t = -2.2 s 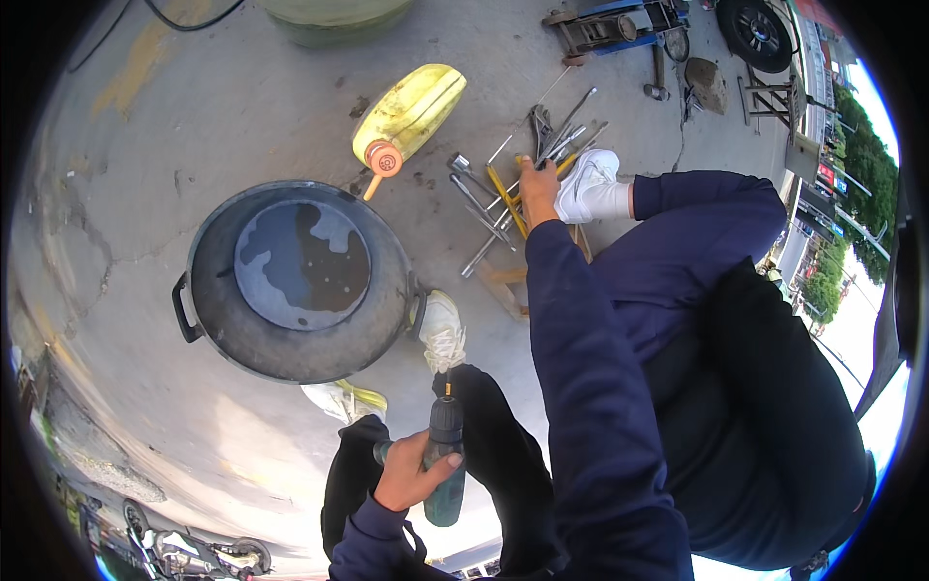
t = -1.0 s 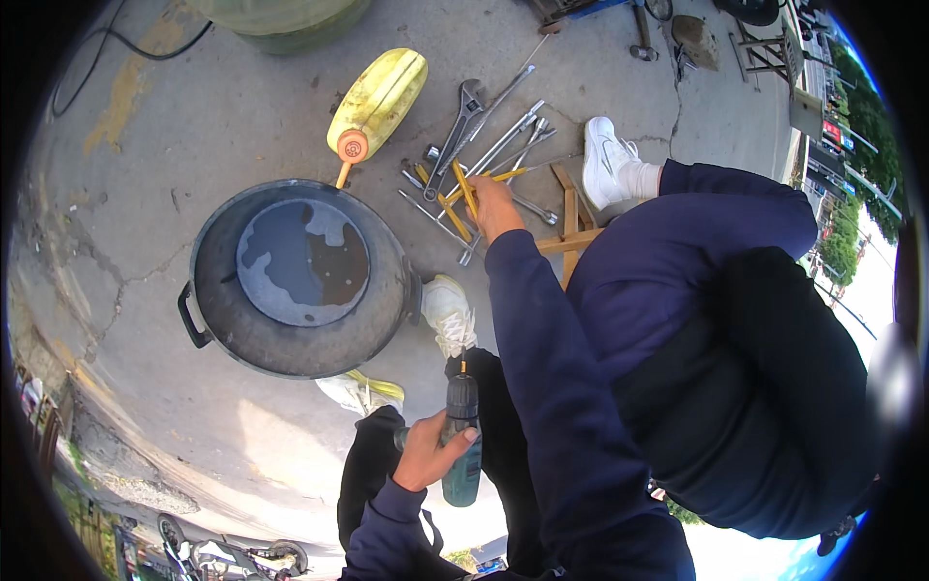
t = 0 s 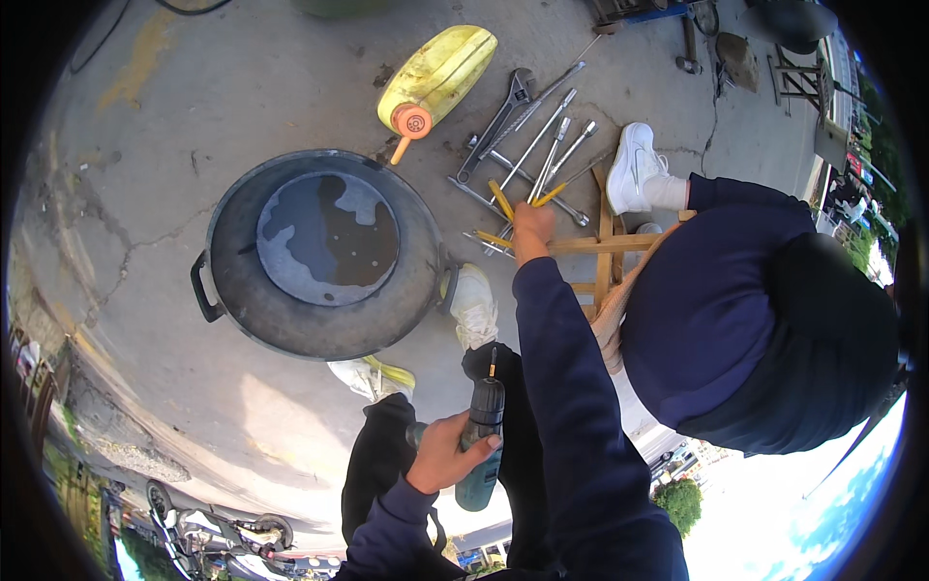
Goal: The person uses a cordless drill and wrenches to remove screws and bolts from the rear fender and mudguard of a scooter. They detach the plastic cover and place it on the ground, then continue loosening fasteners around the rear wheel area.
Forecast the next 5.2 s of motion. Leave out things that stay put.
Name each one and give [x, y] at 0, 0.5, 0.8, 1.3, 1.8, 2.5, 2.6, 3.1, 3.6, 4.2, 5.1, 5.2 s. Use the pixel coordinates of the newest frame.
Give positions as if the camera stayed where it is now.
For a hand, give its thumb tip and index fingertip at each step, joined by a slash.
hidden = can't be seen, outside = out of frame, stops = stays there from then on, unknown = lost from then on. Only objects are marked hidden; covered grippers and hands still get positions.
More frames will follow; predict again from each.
teal cordless drill: [480, 447] [483, 444] [478, 455] [427, 562] outside [502, 561] [565, 531] [647, 478] [682, 456] [692, 427] [703, 415] [702, 415]
bunch of chrome and yellow socket wrenches: [525, 196] [502, 194] [546, 203] [567, 320] outside [565, 565] [562, 565] [573, 546] [622, 514] [676, 471] [662, 381] [660, 379]
left hand: [497, 439]/[487, 428] [500, 433]/[490, 423] [491, 439]/[488, 430] [409, 553]/[432, 533] [295, 571]/[300, 565] [549, 535]/[511, 531] [600, 511]/[571, 505] [654, 469]/[642, 463] [687, 453]/[680, 447] [700, 424]/[692, 419] [709, 415]/[704, 407] [708, 415]/[703, 407]
right hand: [521, 205]/[524, 210] [488, 204]/[493, 211] [533, 197]/[535, 206] [549, 318]/[544, 330] outside [537, 537]/[532, 538] [531, 538]/[527, 540] [531, 530]/[529, 531] [589, 503]/[587, 503] [648, 466]/[646, 467] [644, 379]/[641, 376] [640, 377]/[638, 374]

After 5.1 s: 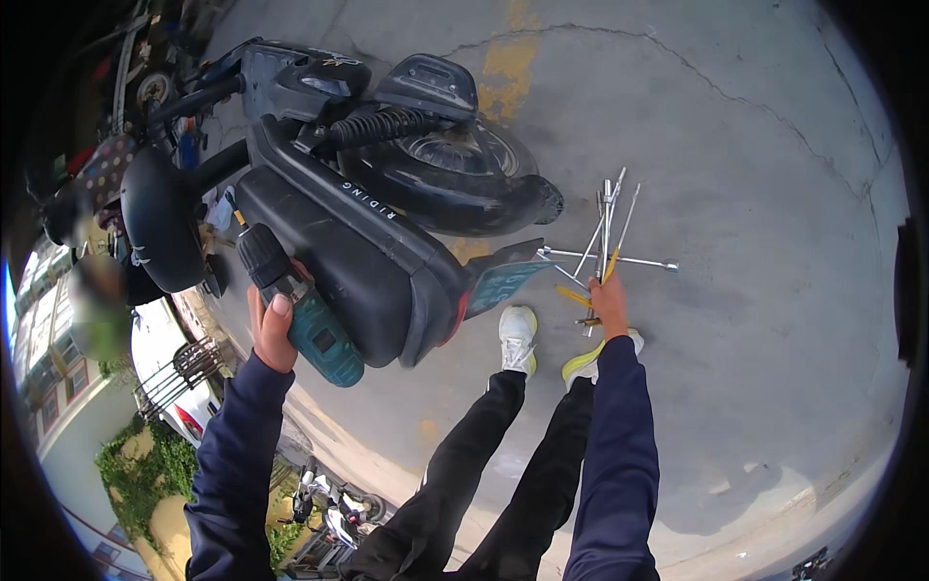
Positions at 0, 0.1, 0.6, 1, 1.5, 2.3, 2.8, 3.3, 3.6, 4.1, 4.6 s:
teal cordless drill: [302, 312] [307, 311] [332, 311] [373, 289] hidden hidden hidden outside [308, 71] [354, 105] [369, 109]
bunch of chrome and yellow socket wrenches: [604, 261] [597, 259] [586, 247] stops
left hand: [283, 299]/[302, 269] [282, 300]/[302, 270] [337, 298]/[339, 289] [375, 258]/[370, 241] [42, 401]/[72, 360] unknown
right hand: [590, 281]/[604, 279] [581, 280]/[595, 278] [583, 369]/[590, 359] [698, 431]/[705, 416] unknown

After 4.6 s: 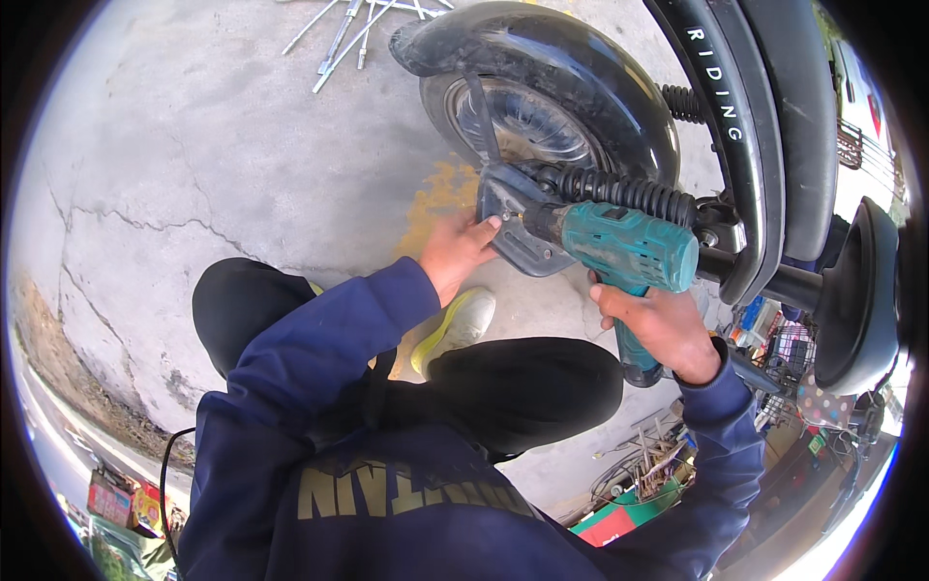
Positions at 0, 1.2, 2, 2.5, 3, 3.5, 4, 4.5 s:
teal cordless drill: [621, 244] [617, 258] [614, 235] [612, 230] [613, 231] [613, 227] stops
left hand: [504, 217]/[512, 218] [519, 227]/[509, 224] [516, 234]/[507, 223] [514, 237]/[509, 222] [513, 236]/[509, 222] [510, 234]/[498, 207] [507, 235]/[505, 208] [506, 227]/[506, 206]
right hand: [599, 293]/[596, 268] [591, 302]/[592, 283] [584, 276]/[589, 274] [583, 274]/[587, 288] [587, 279]/[591, 288] [591, 275]/[592, 273] [592, 279]/[593, 273] [593, 281]/[598, 278]

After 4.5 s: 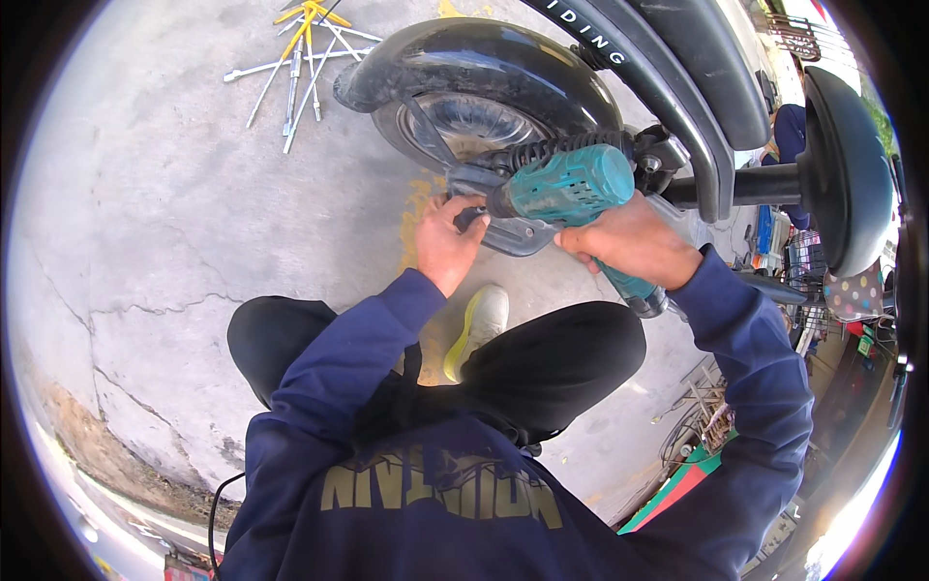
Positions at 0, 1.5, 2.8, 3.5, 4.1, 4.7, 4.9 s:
teal cordless drill: [566, 186] [629, 224] [612, 205] [611, 205] [648, 285] [591, 357] [569, 338]
black plastic cover: [496, 212] [498, 214] [496, 214] [495, 217] [528, 244] [546, 296] [528, 285]
left hand: [486, 220]/[480, 201] [477, 211]/[476, 200] [478, 216]/[476, 206] [477, 221]/[476, 209] [505, 250]/[508, 238] [537, 291]/[539, 284] [516, 280]/[517, 272]
right hand: [568, 241]/[573, 236] [616, 263]/[616, 259] [618, 247]/[607, 223] [620, 246]/[615, 227] [642, 320]/[645, 295] [576, 374]/[585, 365] [552, 357]/[559, 348]

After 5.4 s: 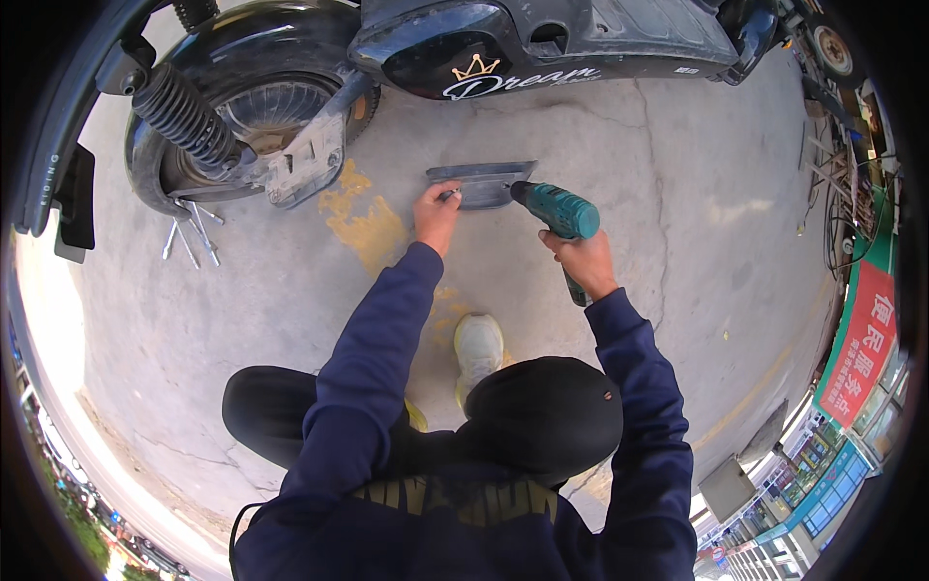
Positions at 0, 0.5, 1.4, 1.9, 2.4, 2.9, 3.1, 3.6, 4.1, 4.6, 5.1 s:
teal cordless drill: [560, 211] [558, 212] [559, 220] [555, 219] [554, 220] [555, 221] [555, 222] [554, 220] [568, 237] [504, 224] [414, 222]
left hand: [462, 193]/[462, 184] [457, 192]/[455, 183] [451, 191]/[449, 184] [450, 188]/[446, 183] [441, 195]/[435, 188] [453, 198]/[446, 192] [452, 196]/[444, 189] [496, 194]/[498, 184] [498, 192]/[503, 184] [392, 134]/[424, 132] [346, 118]/[380, 124]
right hand: [544, 238]/[552, 226] [541, 237]/[549, 224] [541, 239]/[546, 235] [539, 239]/[544, 234] [537, 239]/[542, 237] [537, 242]/[541, 237] [537, 242]/[541, 238] [536, 240]/[540, 237] [553, 256]/[558, 252] [510, 223]/[507, 195] [414, 222]/[424, 202]

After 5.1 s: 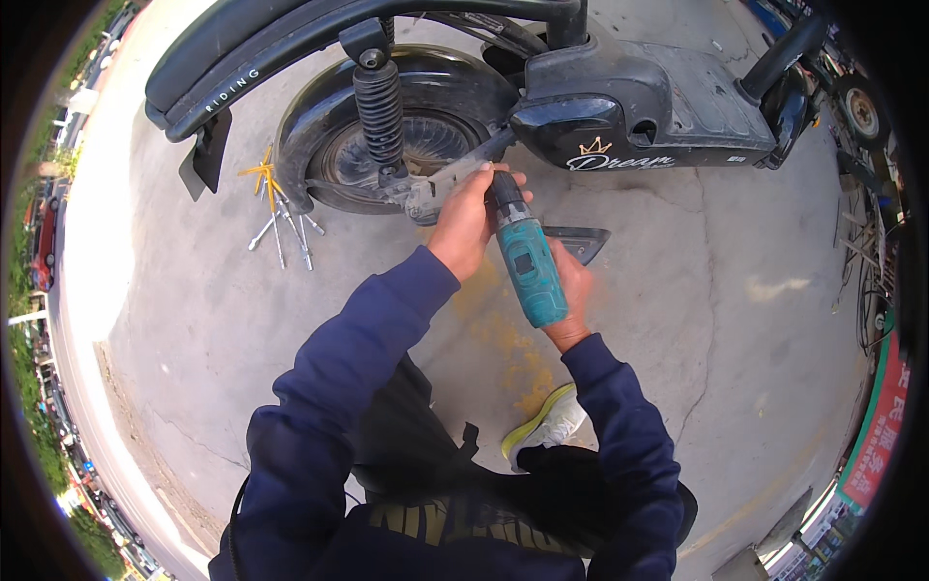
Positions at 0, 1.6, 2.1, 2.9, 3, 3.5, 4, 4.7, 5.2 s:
teal cordless drill: [528, 259] [530, 222] [524, 219] [529, 217] [529, 217] [534, 222] [541, 221] [525, 215] [522, 221]
left hand: [496, 161]/[517, 173] [514, 156]/[534, 189] [511, 152]/[537, 185] [517, 155]/[535, 185] [518, 155]/[535, 183] [522, 159]/[537, 187] [519, 155]/[538, 187] [483, 132]/[490, 116] [486, 131]/[491, 117]
right hand: [528, 258]/[539, 243] [496, 231]/[512, 222] [509, 226]/[521, 210] [515, 228]/[528, 204] [514, 228]/[527, 206] [511, 229]/[522, 224] [511, 228]/[521, 219] [507, 231]/[522, 223] [508, 235]/[521, 226]

